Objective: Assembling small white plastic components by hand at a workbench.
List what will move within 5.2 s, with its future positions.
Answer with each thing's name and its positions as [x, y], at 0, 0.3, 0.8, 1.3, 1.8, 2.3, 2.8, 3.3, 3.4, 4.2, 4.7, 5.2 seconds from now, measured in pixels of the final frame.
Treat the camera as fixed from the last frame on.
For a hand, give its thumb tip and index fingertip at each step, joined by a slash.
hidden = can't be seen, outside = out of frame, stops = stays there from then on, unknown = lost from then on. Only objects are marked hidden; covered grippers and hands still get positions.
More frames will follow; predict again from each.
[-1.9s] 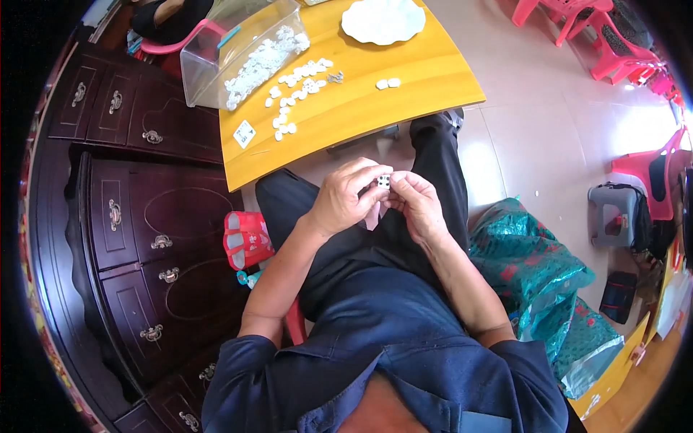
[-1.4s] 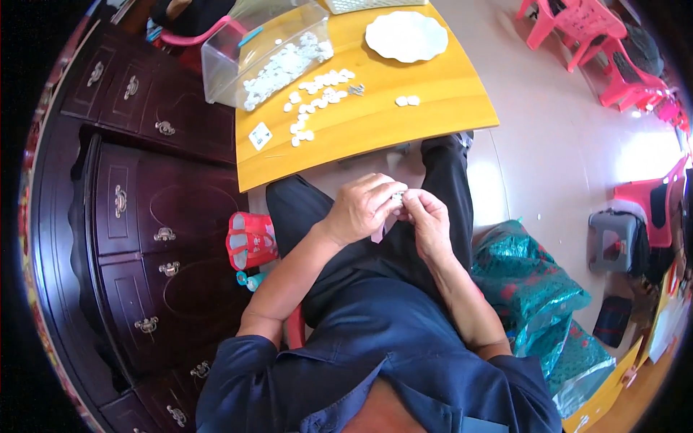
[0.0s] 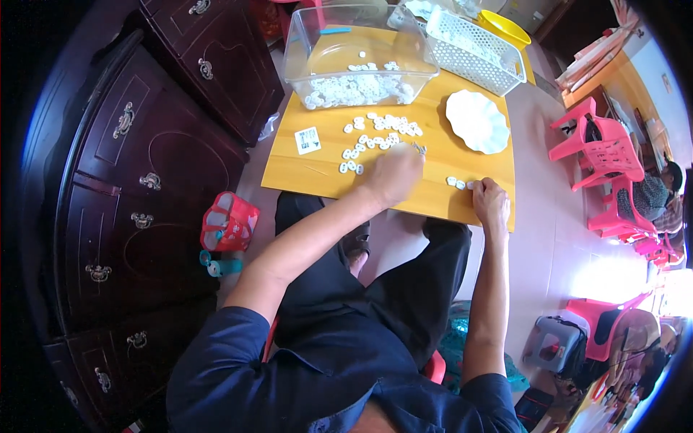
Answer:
left hand: [418, 175]/[421, 158] [410, 197]/[409, 181] [392, 215]/[391, 208] [336, 237]/[332, 238] [336, 238]/[332, 239] [337, 242]/[334, 243] [339, 240]/[335, 240] [336, 239]/[333, 239] [336, 239]/[333, 238] [392, 254]/[391, 254] [391, 261]/[392, 259] [389, 261]/[388, 260]
right hand: [478, 180]/[481, 191] [477, 174]/[481, 183] [394, 160]/[394, 155] [390, 143]/[389, 139] [389, 142]/[389, 142] [381, 152]/[385, 152] [406, 140]/[408, 138] [393, 141]/[398, 140] [393, 141]/[398, 140] [395, 260]/[389, 257] [397, 264]/[389, 268] [396, 266]/[394, 265]

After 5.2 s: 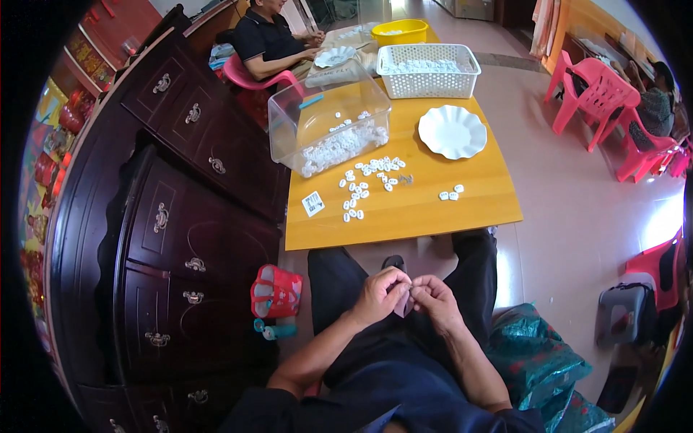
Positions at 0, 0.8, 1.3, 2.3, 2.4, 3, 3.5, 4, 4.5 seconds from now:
small white plastic housing: [412, 287] [419, 279] [422, 280] [422, 280] stops
small white oval plastic cover: hidden hidden hidden hidden hidden hidden hidden [386, 210] [411, 265]
left hand: [406, 284]/[406, 283] [414, 280]/[415, 279] [415, 278]/[415, 278] [417, 275]/[417, 276] [418, 275]/[417, 276] [414, 271]/[415, 263] [360, 194]/[362, 185] [386, 212]/[389, 210] [411, 271]/[414, 260]
right hand: [416, 286]/[414, 287] [423, 280]/[418, 279] [426, 279]/[422, 278] [425, 279]/[425, 278] [426, 279]/[426, 277] [428, 277]/[426, 274] stops

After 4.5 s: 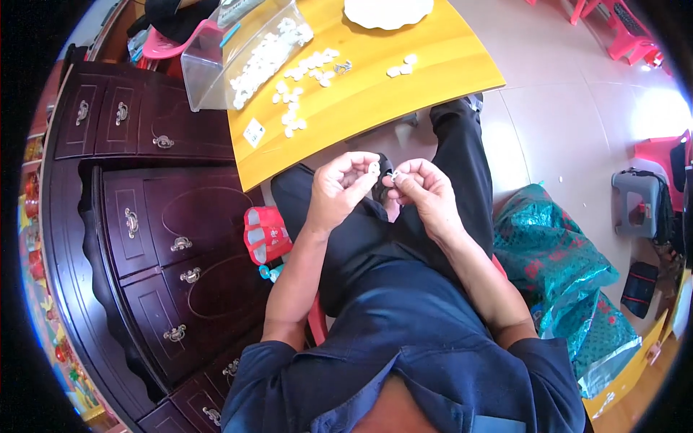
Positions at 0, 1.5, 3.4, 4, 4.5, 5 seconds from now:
small white plastic housing: [394, 175] [393, 176] [406, 163] [408, 161] [391, 177] [389, 178]
small white oval plastic cover: [374, 168] [376, 172] [396, 183] [423, 206] [377, 177] [381, 179]
left hand: [375, 175]/[376, 160] [374, 175]/[376, 164] [393, 185]/[392, 181] [422, 208]/[423, 202] [373, 174]/[376, 166] [377, 176]/[379, 170]
right hand: [400, 174]/[398, 173] [398, 174]/[397, 173] [415, 166]/[411, 163] [416, 166]/[411, 163] [393, 179]/[393, 177] [392, 184]/[392, 179]

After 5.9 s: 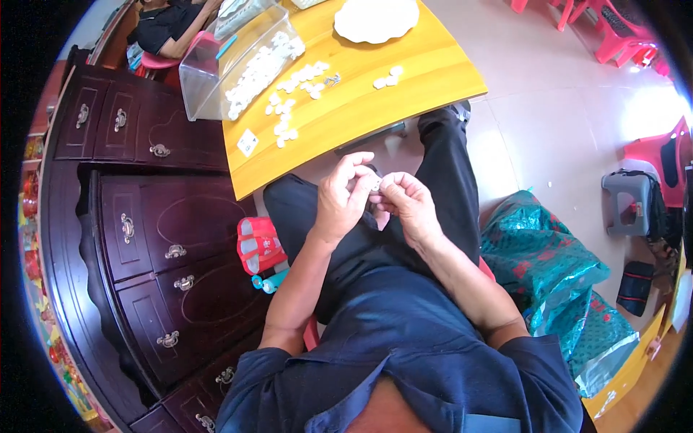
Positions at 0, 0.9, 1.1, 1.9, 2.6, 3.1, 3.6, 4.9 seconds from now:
left hand: [368, 177]/[368, 159] [385, 193]/[383, 175] [383, 194]/[381, 178] [382, 194]/[381, 178] [384, 195]/[379, 178] [385, 194]/[381, 179] [384, 193]/[382, 180] [341, 121]/[330, 102]
right hand: [384, 183]/[381, 186] [388, 178]/[378, 186] [391, 178]/[381, 187] [386, 183]/[376, 192] [396, 180]/[382, 188] [391, 181]/[378, 190] [391, 183]/[379, 190] [414, 101]/[425, 109]

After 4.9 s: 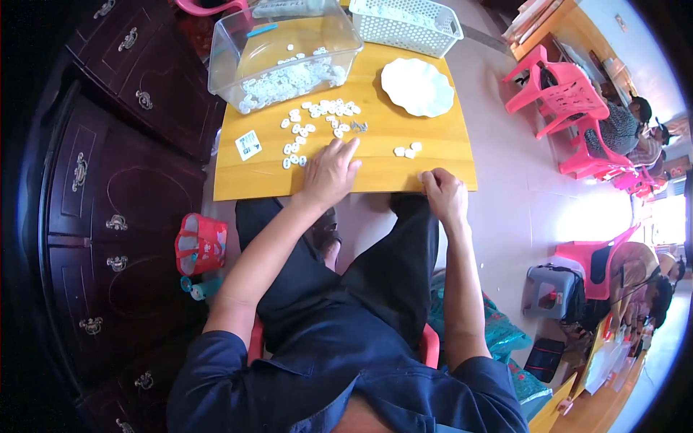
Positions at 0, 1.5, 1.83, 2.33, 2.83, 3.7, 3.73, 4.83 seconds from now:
left hand: [358, 163]/[356, 141] [356, 169]/[352, 169] [360, 201]/[356, 200] [353, 210]/[352, 209] [336, 218]/[337, 220] [333, 231]/[334, 228] stops
right hand: [425, 173]/[428, 181] [386, 191]/[379, 200] [367, 196]/[360, 206] [358, 208]/[354, 213] [371, 177]/[372, 177] [346, 128]/[348, 126] [342, 127]/[345, 125] [324, 139]/[327, 137]

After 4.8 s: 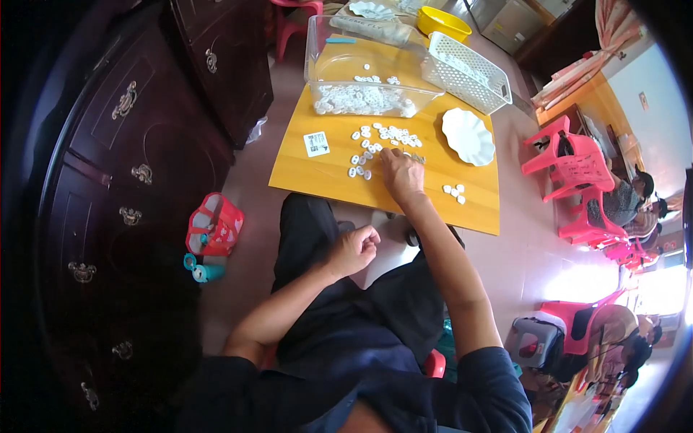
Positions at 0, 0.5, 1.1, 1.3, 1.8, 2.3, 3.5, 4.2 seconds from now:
small white plastic housing: hidden hidden [391, 262] [392, 261] [399, 262] [406, 258] stops
left hand: [373, 245]/[375, 241] [365, 235]/[368, 232] [385, 259]/[387, 258] [386, 257]/[390, 257] [394, 260]/[396, 258] [399, 253]/[401, 249] [399, 254]/[402, 247] [406, 255]/[409, 248]
right hand: [384, 160]/[386, 160] [397, 216]/[390, 215] [395, 263]/[390, 259] [394, 261]/[391, 258] [402, 260]/[399, 256] [408, 260]/[409, 255] [404, 262]/[406, 257] [409, 260]/[410, 256]

